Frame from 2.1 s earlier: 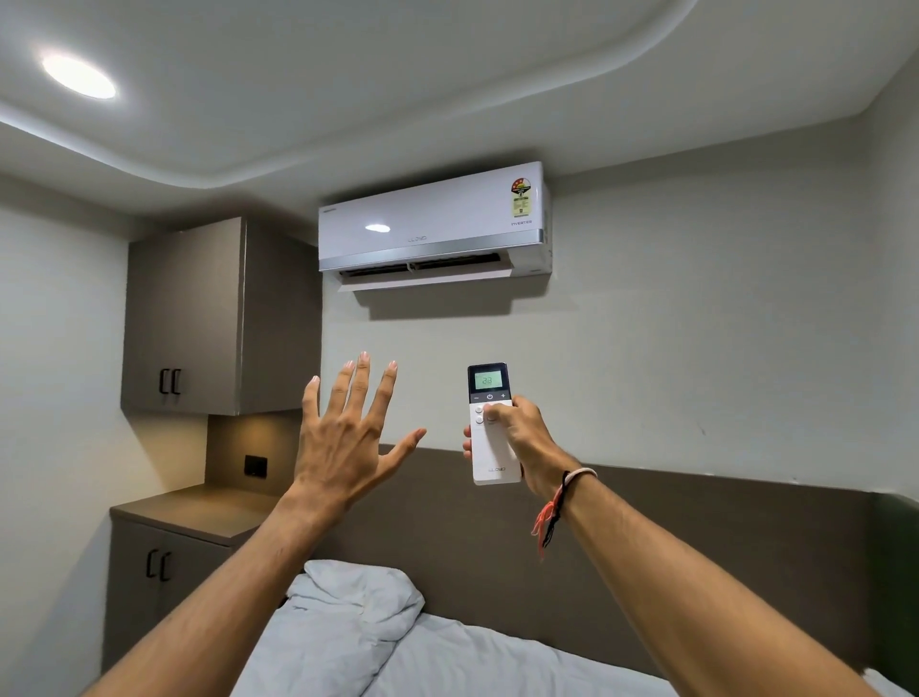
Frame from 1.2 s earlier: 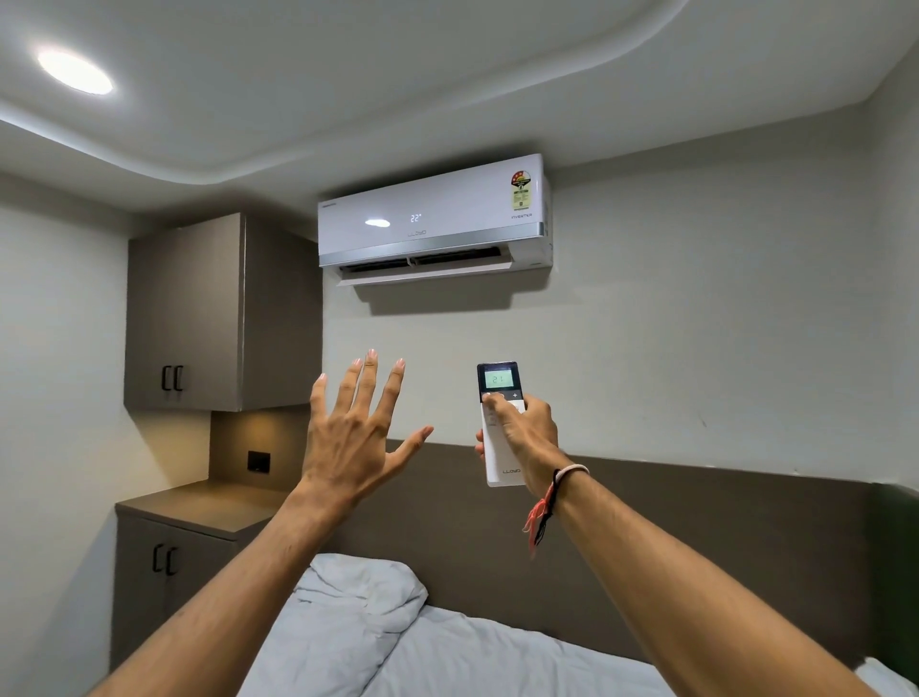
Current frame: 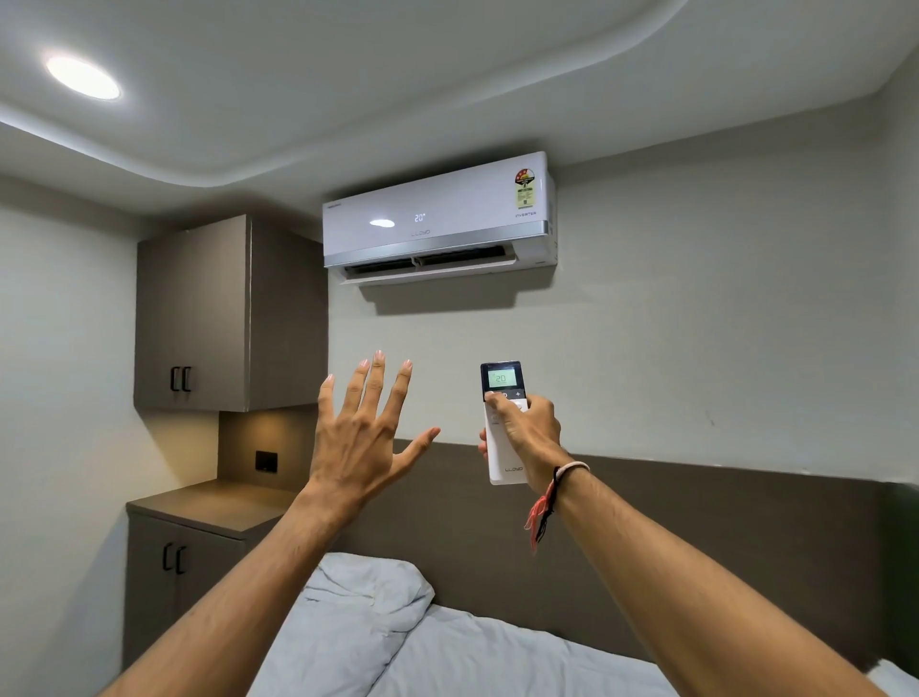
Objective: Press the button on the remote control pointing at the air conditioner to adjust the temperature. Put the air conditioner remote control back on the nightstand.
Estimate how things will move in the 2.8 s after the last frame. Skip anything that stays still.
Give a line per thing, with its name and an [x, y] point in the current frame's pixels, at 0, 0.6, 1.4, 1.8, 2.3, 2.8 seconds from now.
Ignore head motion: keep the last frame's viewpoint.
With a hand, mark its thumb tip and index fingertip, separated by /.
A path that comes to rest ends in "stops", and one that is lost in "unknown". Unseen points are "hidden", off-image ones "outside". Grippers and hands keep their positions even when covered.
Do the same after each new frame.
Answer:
white and black air conditioner remote: [505, 423] [506, 425] [562, 453] [688, 604] outside outside
left hand: [435, 427]/[404, 370] [429, 431]/[396, 376] [486, 468]/[457, 408] [615, 594]/[578, 527] outside outside
right hand: [490, 397]/[497, 408] [478, 429]/[516, 400] [534, 446]/[557, 434] [657, 596]/[678, 577] outside outside

